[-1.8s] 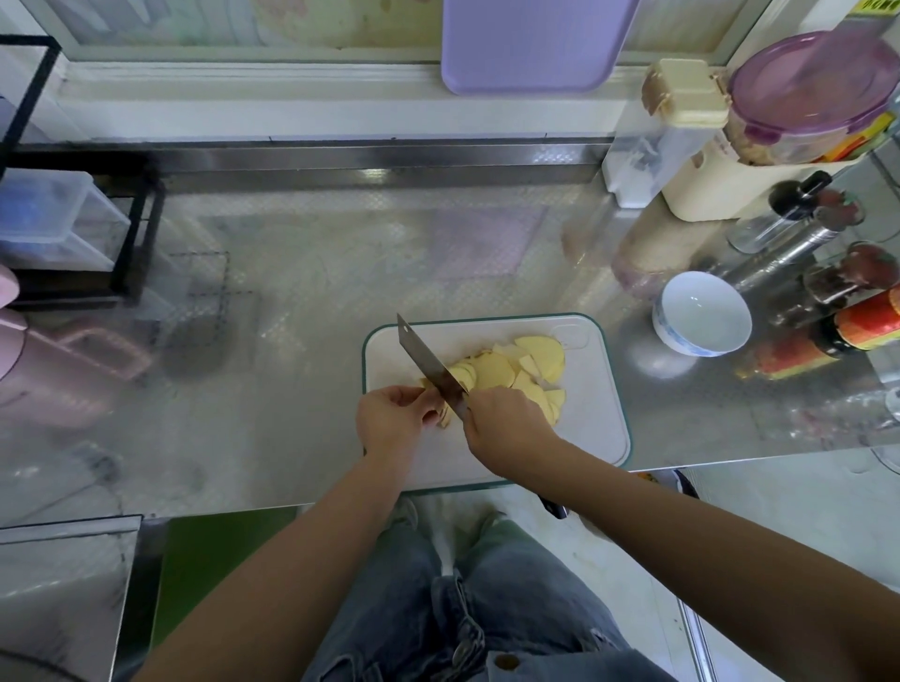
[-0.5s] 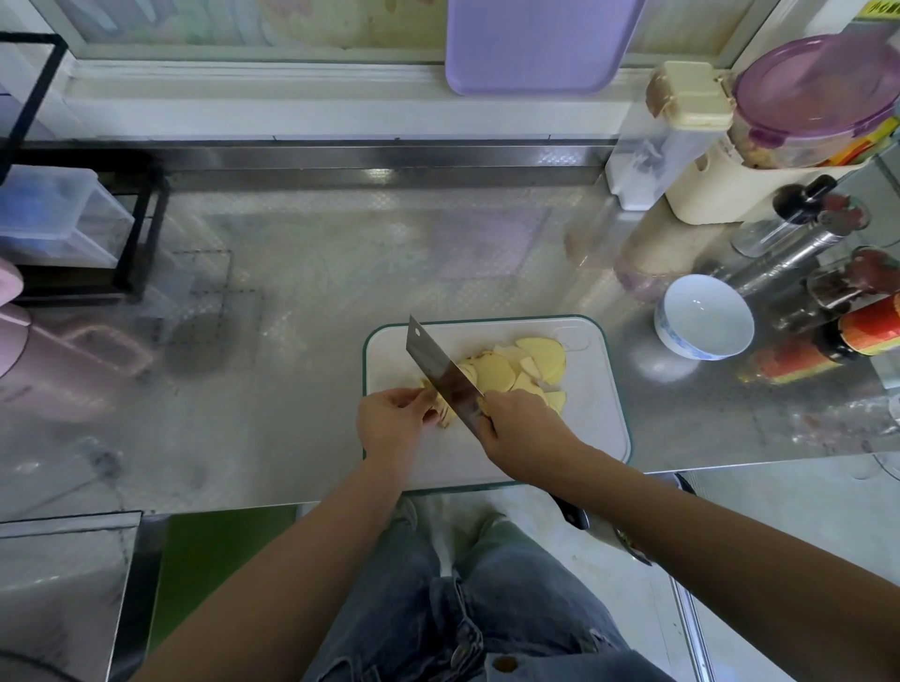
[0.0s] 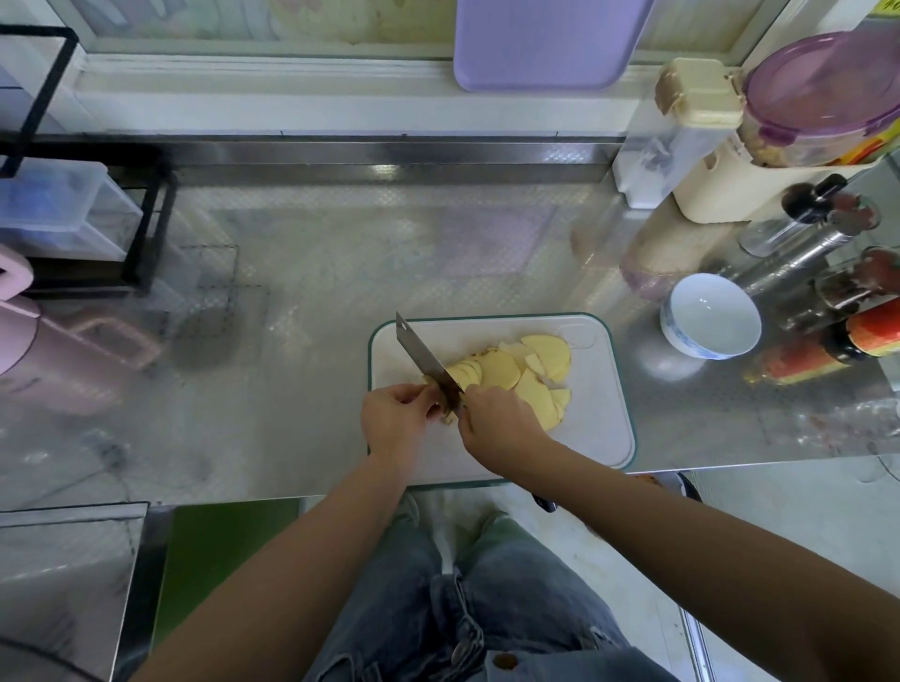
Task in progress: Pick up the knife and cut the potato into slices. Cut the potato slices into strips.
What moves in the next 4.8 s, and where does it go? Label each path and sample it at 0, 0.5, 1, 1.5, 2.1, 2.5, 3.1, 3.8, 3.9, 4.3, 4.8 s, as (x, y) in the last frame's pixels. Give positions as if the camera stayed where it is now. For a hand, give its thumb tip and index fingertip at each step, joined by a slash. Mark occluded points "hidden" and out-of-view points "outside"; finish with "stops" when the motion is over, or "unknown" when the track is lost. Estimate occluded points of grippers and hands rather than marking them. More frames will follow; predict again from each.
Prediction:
cleaver with black handle: (436, 373) (448, 375) (440, 378) (463, 376) (570, 354) (590, 364) (613, 361) (582, 363) (565, 375) (497, 385) (509, 372)
pile of potato slices: (506, 375) (510, 376) (507, 378) (510, 373) (517, 381) (526, 379) (488, 381) (480, 371) (473, 375) (450, 369) (441, 371)
left hand: (441, 388)/(441, 389) (449, 385)/(451, 389) (442, 391)/(446, 393) (432, 405)/(416, 392) (496, 403)/(479, 348) (491, 398)/(483, 341) (511, 418)/(528, 373) (472, 393)/(451, 336) (453, 376)/(411, 335) (428, 379)/(398, 338) (411, 375)/(399, 339)
right hand: (465, 403)/(472, 412) (475, 405)/(482, 416) (469, 417)/(474, 423) (483, 401)/(490, 394) (572, 374)/(574, 381) (599, 380)/(598, 385) (623, 390)/(628, 395) (592, 405)/(594, 390) (574, 417)/(576, 401) (506, 419)/(507, 402) (510, 414)/(517, 401)

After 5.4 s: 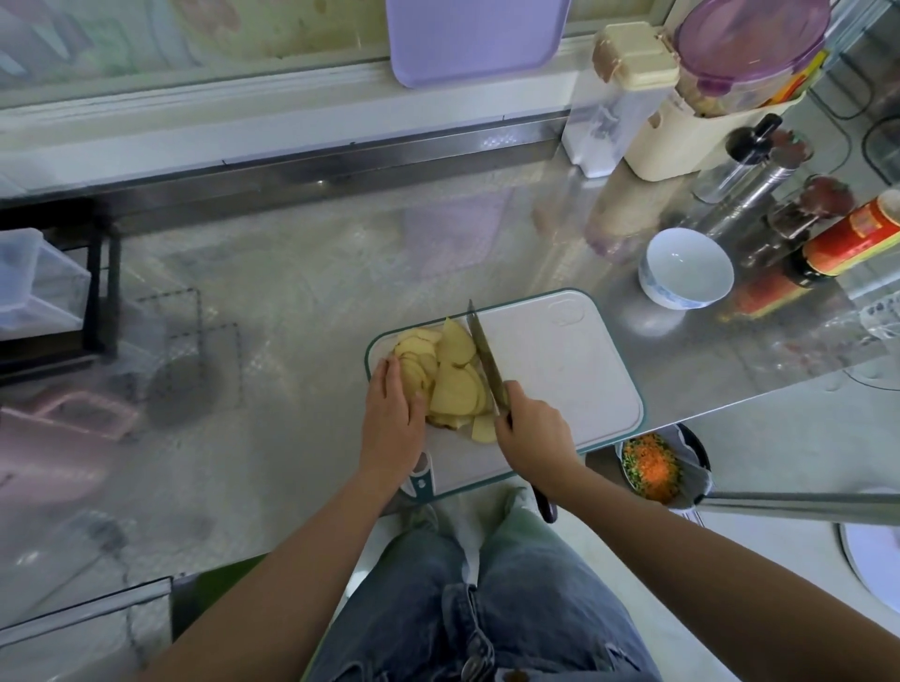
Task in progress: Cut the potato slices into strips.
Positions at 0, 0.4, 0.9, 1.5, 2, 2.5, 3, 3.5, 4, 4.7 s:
cleaver with black handle: (491, 368) (527, 342) (560, 329) (562, 326) (576, 328) (571, 324) (465, 352) (419, 382) (522, 316) (570, 338)
small stack of potato pieces: hidden hidden hidden (469, 325) (511, 374) stops
left hand: (415, 386)/(392, 352) (413, 373)/(389, 349) (461, 347)/(437, 310) (495, 318)/(489, 308) (530, 384)/(509, 344) (537, 297)/(528, 329) (430, 336)/(460, 351) (356, 354)/(384, 378) (494, 286)/(503, 320) (535, 376)/(516, 348)
right hand: (503, 408)/(505, 401) (544, 373)/(550, 374) (569, 351)/(570, 355) (577, 347)/(574, 352) (602, 352)/(597, 349) (597, 344)/(595, 335) (502, 361)/(506, 358) (450, 349)/(480, 358) (555, 348)/(540, 329) (587, 368)/(590, 375)

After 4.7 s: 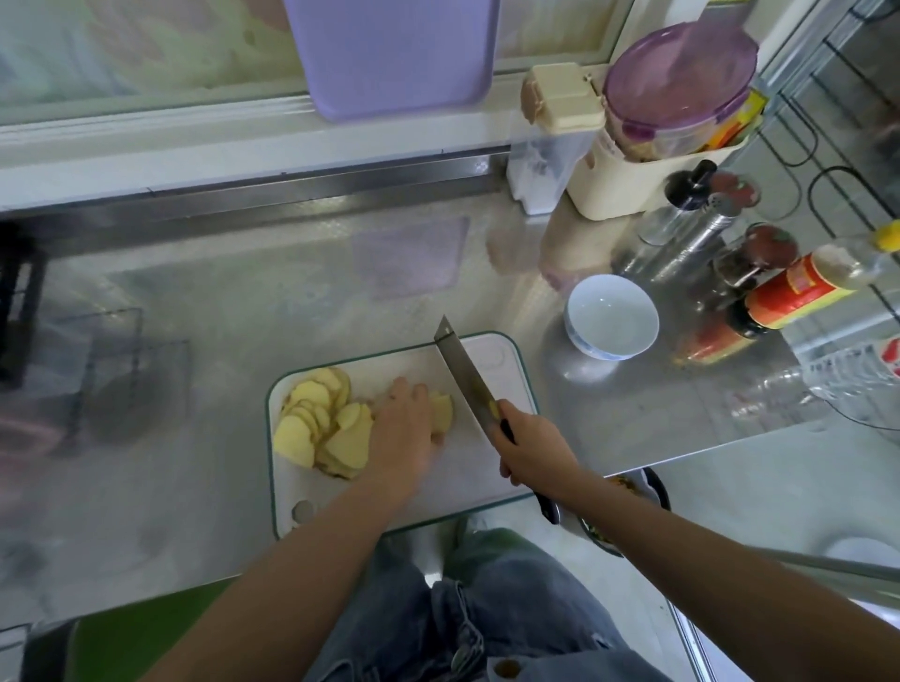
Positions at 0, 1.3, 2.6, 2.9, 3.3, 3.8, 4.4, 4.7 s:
cleaver with black handle: (474, 388) (479, 426) (474, 411) (485, 403) (499, 398) (486, 409) (475, 406) (473, 413)
small stack of potato pieces: (437, 413) (434, 418) (453, 420) stops
left hand: (442, 425)/(424, 394) (452, 427)/(411, 404) (436, 422)/(427, 420) (436, 424)/(426, 420) (450, 444)/(461, 401) (448, 448)/(455, 394) (439, 424)/(429, 425) (437, 424)/(432, 425)
right hand: (488, 422)/(493, 428) (515, 453)/(522, 462) (496, 437)/(495, 427) (505, 430)/(503, 420) (518, 423)/(519, 420) (513, 434)/(515, 436) (502, 434)/(503, 433) (499, 439)/(498, 434)

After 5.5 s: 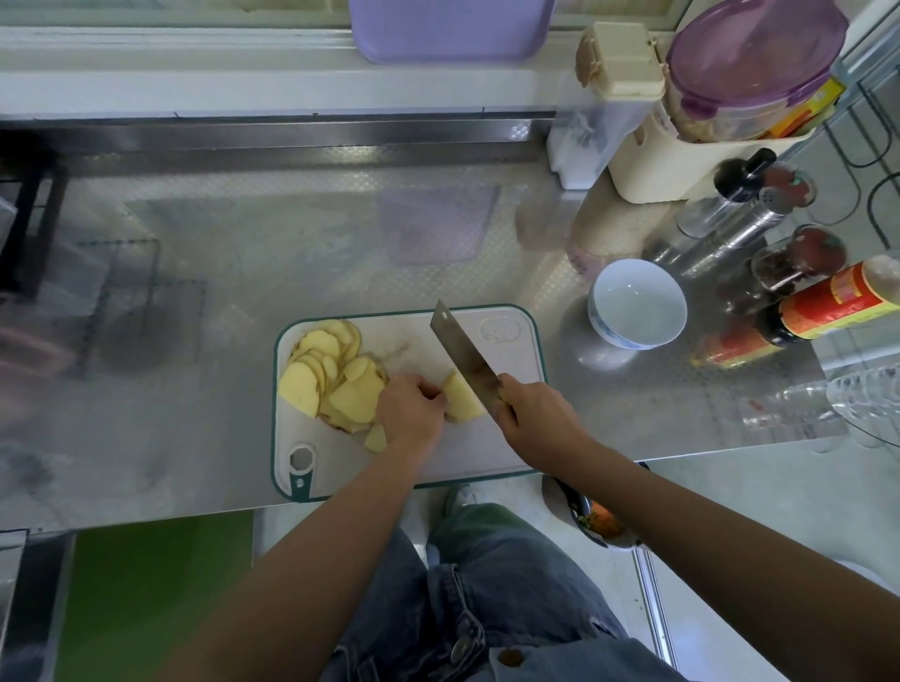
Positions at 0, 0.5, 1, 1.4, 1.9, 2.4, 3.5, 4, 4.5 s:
cleaver with black handle: (471, 366) (468, 376) (471, 373) (461, 374) (466, 373) (459, 382) (456, 375) (462, 383) (453, 369)
right hand: (496, 396)/(499, 399) (489, 407)/(496, 419) (494, 402)/(492, 386) (485, 412)/(483, 388) (494, 399)/(489, 380) (487, 424)/(480, 395) (479, 412)/(480, 395) (490, 414)/(485, 395) (473, 402)/(477, 391)

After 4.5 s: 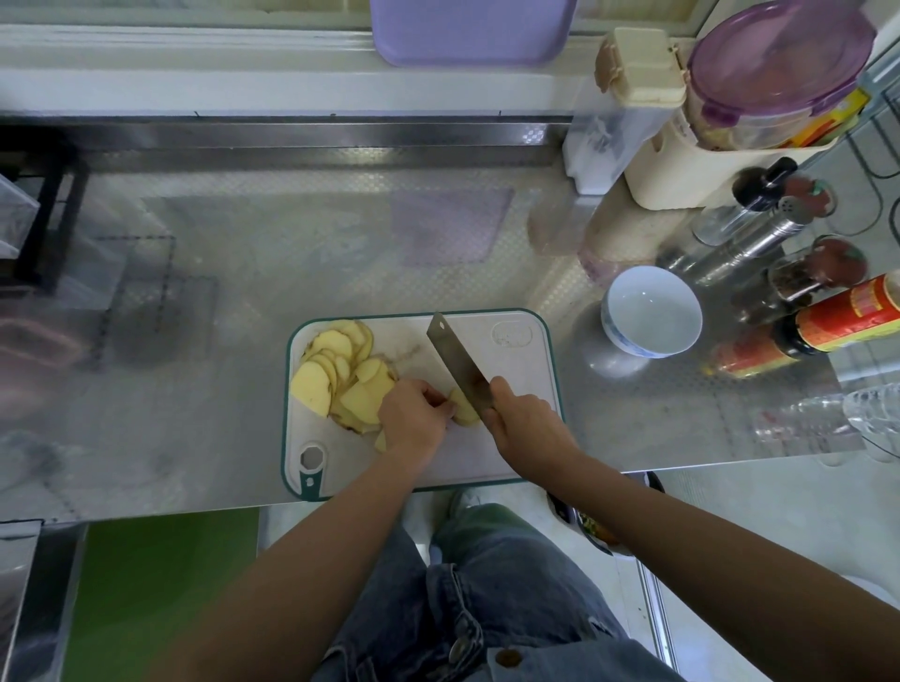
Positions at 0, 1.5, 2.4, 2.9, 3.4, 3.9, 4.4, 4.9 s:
cleaver with black handle: (465, 373) (452, 380) (450, 388) (523, 353) (507, 376) (491, 379) (489, 374) (485, 368)
left hand: (454, 398)/(447, 405) (447, 400)/(450, 412) (445, 403)/(450, 418) (449, 414)/(479, 386) (478, 411)/(465, 387) (472, 406)/(462, 397) (471, 406)/(465, 393) (472, 406)/(467, 389)
right hand: (484, 406)/(489, 395) (476, 416)/(478, 400) (475, 425)/(477, 407) (537, 379)/(548, 383) (523, 397)/(533, 399) (514, 415)/(517, 405) (508, 409)/(512, 398) (506, 397)/(514, 391)

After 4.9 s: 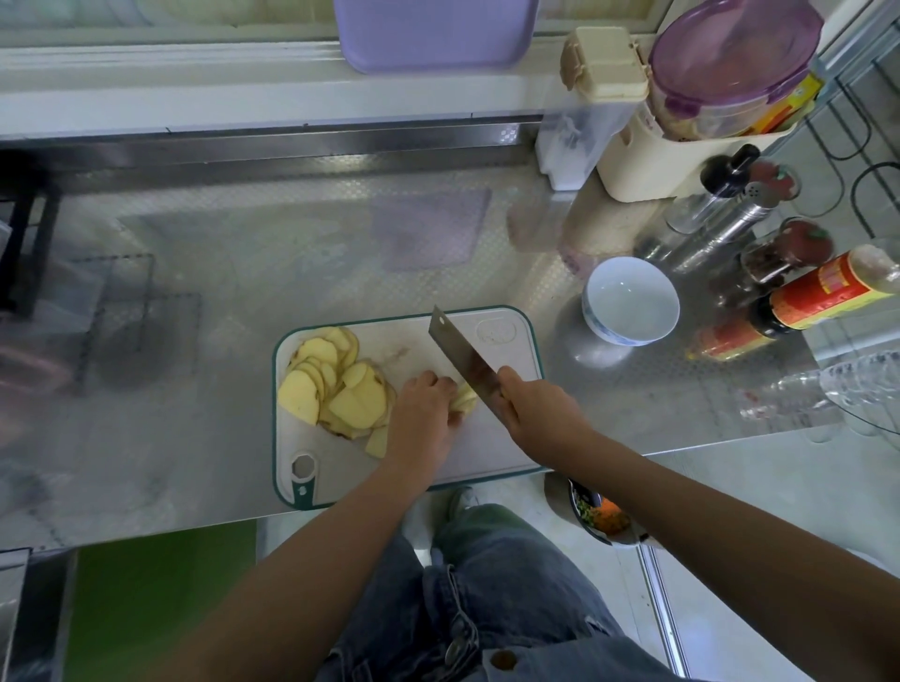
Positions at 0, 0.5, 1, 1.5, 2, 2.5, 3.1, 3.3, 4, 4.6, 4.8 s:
cleaver with black handle: (471, 366) (465, 370) (470, 378) (463, 363) (459, 380) (460, 375) (454, 374) (455, 374) (454, 365) (554, 355) (554, 349)
small stack of potato pieces: (464, 398) (463, 402) (463, 403) (462, 402) (468, 394) (458, 405) (456, 407) (453, 407) (450, 405) (475, 389) (483, 384)
left hand: (461, 405)/(455, 388) (457, 402)/(456, 389) (456, 405)/(453, 393) (457, 406)/(450, 391) (445, 397)/(448, 392) (440, 404)/(437, 399) (437, 398)/(443, 395) (438, 400)/(436, 397) (437, 399)/(437, 396) (502, 380)/(504, 368) (501, 352)/(497, 342)
right hand: (493, 393)/(500, 386) (487, 403)/(491, 393) (491, 408)/(494, 392) (480, 395)/(487, 391) (481, 418)/(483, 398) (479, 402)/(485, 394) (472, 406)/(480, 394) (475, 403)/(481, 393) (472, 395)/(479, 386) (562, 370)/(562, 370) (559, 364)/(559, 361)

